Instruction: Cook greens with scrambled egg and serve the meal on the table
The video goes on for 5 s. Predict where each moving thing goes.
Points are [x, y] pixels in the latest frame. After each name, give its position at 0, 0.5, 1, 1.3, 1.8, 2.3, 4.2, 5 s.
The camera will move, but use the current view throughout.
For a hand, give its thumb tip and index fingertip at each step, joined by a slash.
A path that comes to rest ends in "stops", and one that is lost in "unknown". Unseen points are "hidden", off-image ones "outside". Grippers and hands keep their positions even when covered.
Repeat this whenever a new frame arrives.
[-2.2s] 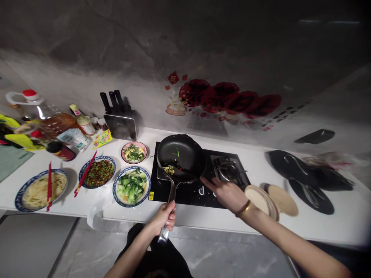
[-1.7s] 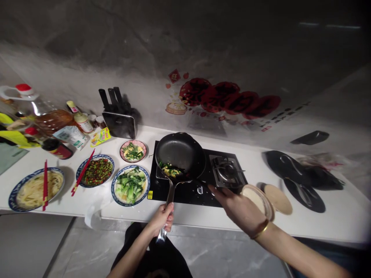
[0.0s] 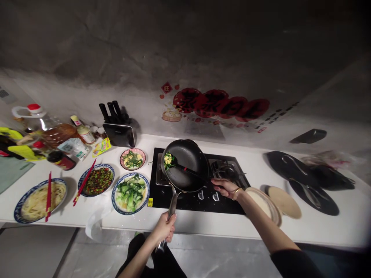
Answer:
black spatula with red band: [192, 172] [196, 170] [201, 172] [166, 161] [147, 161] [205, 169] [193, 169] [184, 161]
cooked greens with scrambled egg: [169, 160] [172, 152] [177, 153] [144, 151] [134, 159] stops
right hand: [211, 182]/[215, 183] [213, 184]/[218, 187] [221, 189]/[225, 191] [181, 167]/[183, 169] [162, 169]/[160, 165] [208, 175]/[206, 169] [212, 176]/[216, 177] [204, 170]/[201, 169]

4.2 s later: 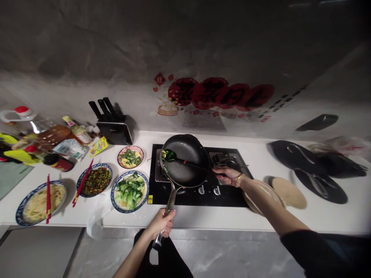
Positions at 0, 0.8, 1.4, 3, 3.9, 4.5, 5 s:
black spatula with red band: [191, 164] [182, 157] [153, 155] [192, 170] [195, 158] [143, 158] hidden
left hand: [177, 208]/[170, 217] [169, 198]/[173, 210] [172, 206]/[172, 207] [177, 205]/[171, 212] [172, 200]/[174, 209] [128, 189]/[132, 190] [79, 190]/[76, 190]
right hand: [212, 171]/[216, 172] [202, 165]/[200, 164] [167, 162]/[168, 159] [213, 170]/[218, 171] [214, 163]/[221, 168] [158, 164]/[155, 160] unknown

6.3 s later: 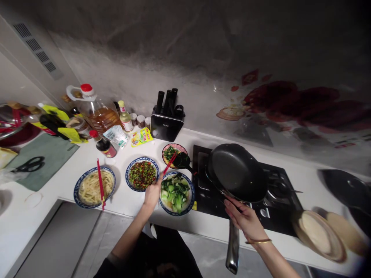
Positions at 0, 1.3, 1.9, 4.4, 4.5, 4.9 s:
black frying pan with steel handle: [237, 174] [237, 174] [237, 174] [105, 264] outside hidden
black spatula with red band: [204, 180] [212, 176] [202, 178] outside stops
pair of red chopsticks: [168, 167] [176, 168] [134, 170] hidden outside hidden
left hand: [157, 187]/[162, 175] [157, 186]/[164, 176] [129, 192]/[129, 182] outside unknown

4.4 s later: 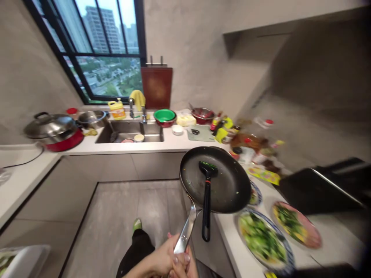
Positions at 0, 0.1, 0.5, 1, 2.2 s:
black frying pan with steel handle: [214, 180] [185, 164] [126, 133] [124, 119] [137, 122]
black spatula with red band: [208, 189] [208, 189] [208, 189] [208, 189] [157, 142]
left hand: [193, 259]/[185, 251] [164, 223]/[161, 221] [125, 156]/[124, 163] [121, 132]/[121, 139] [125, 130]/[124, 133]

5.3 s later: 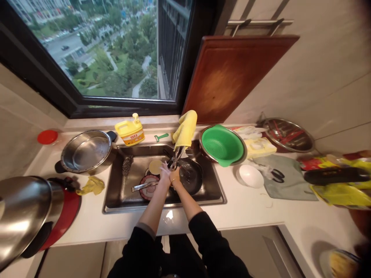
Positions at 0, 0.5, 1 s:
right hand: [162, 166]/[165, 164] [163, 167]/[161, 167] [145, 128]/[139, 123]

